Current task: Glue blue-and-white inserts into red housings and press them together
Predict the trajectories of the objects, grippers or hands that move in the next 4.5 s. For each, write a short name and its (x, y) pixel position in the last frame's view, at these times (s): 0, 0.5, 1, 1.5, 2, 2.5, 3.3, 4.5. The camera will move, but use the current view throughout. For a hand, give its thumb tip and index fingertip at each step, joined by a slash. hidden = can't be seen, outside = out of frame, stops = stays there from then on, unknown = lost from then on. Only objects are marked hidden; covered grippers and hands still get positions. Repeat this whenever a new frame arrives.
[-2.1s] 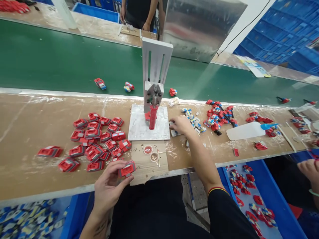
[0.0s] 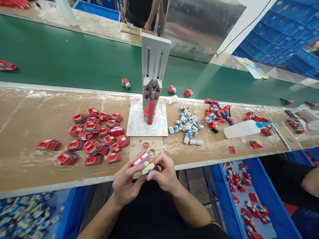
red housing: (142, 160) (139, 165) (87, 147) (91, 154) (113, 126) (159, 81) (154, 71) (149, 112)
blue-and-white insert: (148, 169) (143, 175) (76, 156) (98, 161) (116, 131) (155, 101) (151, 93) (149, 119)
red housing with fitted insert: (146, 112) (146, 112) (146, 112) (146, 112) (148, 113) (155, 104) (171, 86) (171, 86)
red-handled press lever: (151, 113) (151, 113) (150, 112) (160, 47) (160, 47) (170, 58) (156, 60) (151, 101)
left hand: (147, 173)/(145, 167) (143, 181)/(139, 160) (70, 156)/(79, 146) (92, 159)/(86, 151) (119, 130)/(112, 123) (163, 107)/(161, 90) (156, 94)/(155, 83) (152, 117)/(147, 111)
right hand: (143, 179)/(151, 165) (140, 191)/(141, 160) (141, 140)/(142, 130) (162, 96)/(164, 93) (147, 114)/(150, 113) (146, 118)/(151, 114) (170, 71)/(172, 67) (149, 114)/(137, 112)

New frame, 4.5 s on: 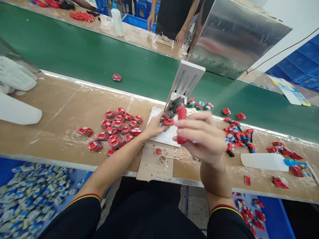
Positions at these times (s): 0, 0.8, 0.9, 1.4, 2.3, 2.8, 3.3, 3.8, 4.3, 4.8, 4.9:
red-handled press lever: (182, 124) (173, 132) (173, 131) (171, 123) stops
red housing: (117, 78) (117, 78) (117, 78) (117, 78) (134, 143) (141, 159) (142, 160) (140, 161) stops
thin glue swab: hidden hidden hidden hidden (164, 160) (164, 158) (154, 169) (152, 168) (154, 167) stops
left hand: (170, 126)/(167, 120) (169, 125)/(166, 120) (169, 126)/(166, 120) (162, 126)/(164, 119) (135, 152)/(130, 137) (150, 173)/(147, 161) (154, 174)/(152, 163) (154, 175)/(154, 165) stops
right hand: (175, 133)/(170, 133) (178, 138)/(180, 137) (174, 137)/(179, 139) (178, 139)/(183, 146) (165, 164)/(165, 166) (165, 159)/(165, 161) (157, 166)/(160, 168) (154, 167)/(156, 171) (156, 165)/(156, 170) stops

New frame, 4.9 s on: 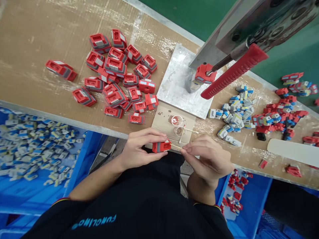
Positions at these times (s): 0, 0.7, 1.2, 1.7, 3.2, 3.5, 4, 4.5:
red housing: (161, 147) (161, 148) (164, 147) (163, 150) (158, 144) (159, 143) (168, 151) (169, 161)
blue-and-white insert: (216, 114) (216, 114) (216, 114) (216, 114) (216, 114) (216, 114) (213, 114) (209, 173)
thin glue swab: (175, 148) (176, 148) (171, 154) (177, 149) (182, 133) (190, 131) stops
left hand: (167, 150)/(169, 141) (168, 151)/(168, 142) (169, 152)/(170, 144) (168, 152)/(169, 144) (162, 151)/(161, 139) (158, 147)/(157, 138) (163, 150)/(160, 135) (170, 158)/(168, 143)
right hand: (181, 146)/(183, 155) (180, 147)/(184, 157) (177, 155)/(181, 163) (180, 148)/(185, 159) (181, 134)/(183, 136) (205, 142)/(209, 134) (209, 115)/(209, 107) (206, 178)/(205, 164)

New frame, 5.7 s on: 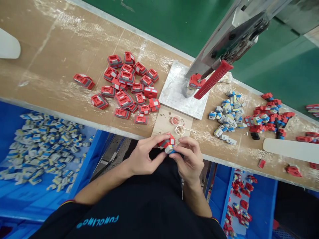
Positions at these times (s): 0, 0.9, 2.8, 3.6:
red housing: (196, 82) (196, 82) hidden (296, 38)
blue-and-white insert: (192, 88) (192, 88) hidden (310, 32)
red housing: (166, 141) (165, 148) (159, 85) (192, 76)
blue-and-white insert: (170, 149) (161, 156) (154, 93) (189, 86)
left hand: (165, 152)/(174, 136) (155, 149)/(156, 139) (158, 97)/(154, 79) (189, 86)/(187, 72)
right hand: (171, 153)/(171, 148) (170, 160)/(173, 145) unknown

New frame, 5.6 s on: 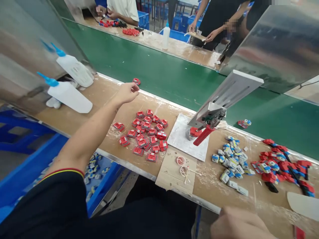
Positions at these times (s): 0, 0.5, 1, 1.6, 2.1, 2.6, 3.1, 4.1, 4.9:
red housing: (136, 82) (157, 81) (156, 100) (162, 176) (167, 176) (170, 182) (172, 187) (168, 187) (169, 182)
thin glue swab: (193, 171) (193, 171) (193, 171) (195, 173) (188, 175) (194, 187) (179, 189) (180, 191) (182, 183)
left hand: (140, 95)/(138, 92) (153, 79)/(152, 76) (127, 89)/(139, 98) (159, 178)/(162, 165) (169, 183)/(169, 171) (173, 189)/(174, 175) (175, 195)/(178, 180) (173, 192)/(176, 181) (174, 188)/(175, 176)

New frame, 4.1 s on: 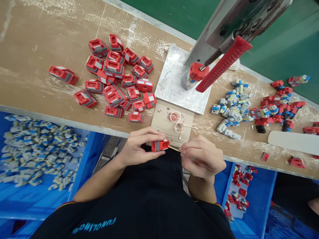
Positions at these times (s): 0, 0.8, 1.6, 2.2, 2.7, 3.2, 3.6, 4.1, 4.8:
red housing: (160, 145) (161, 140) (163, 142) (159, 140) (159, 141) (160, 142) (159, 142) (158, 140) (151, 136)
thin glue swab: (174, 149) (177, 140) (171, 147) (187, 133) (173, 141) (166, 144) (172, 146) (195, 137) (191, 127)
left hand: (166, 151)/(168, 140) (167, 147)/(167, 135) (167, 149)/(168, 137) (163, 147)/(163, 137) (164, 145)/(164, 136) (165, 147)/(166, 138) (165, 147)/(165, 137) (162, 148)/(161, 136) (154, 141)/(152, 131)
right hand: (182, 148)/(181, 156) (187, 140)/(187, 148) (178, 145)/(178, 154) (196, 137)/(196, 141) (179, 143)/(177, 151) (173, 146)/(170, 152) (177, 146)/(175, 154) (202, 138)/(205, 140) (234, 130)/(234, 127)

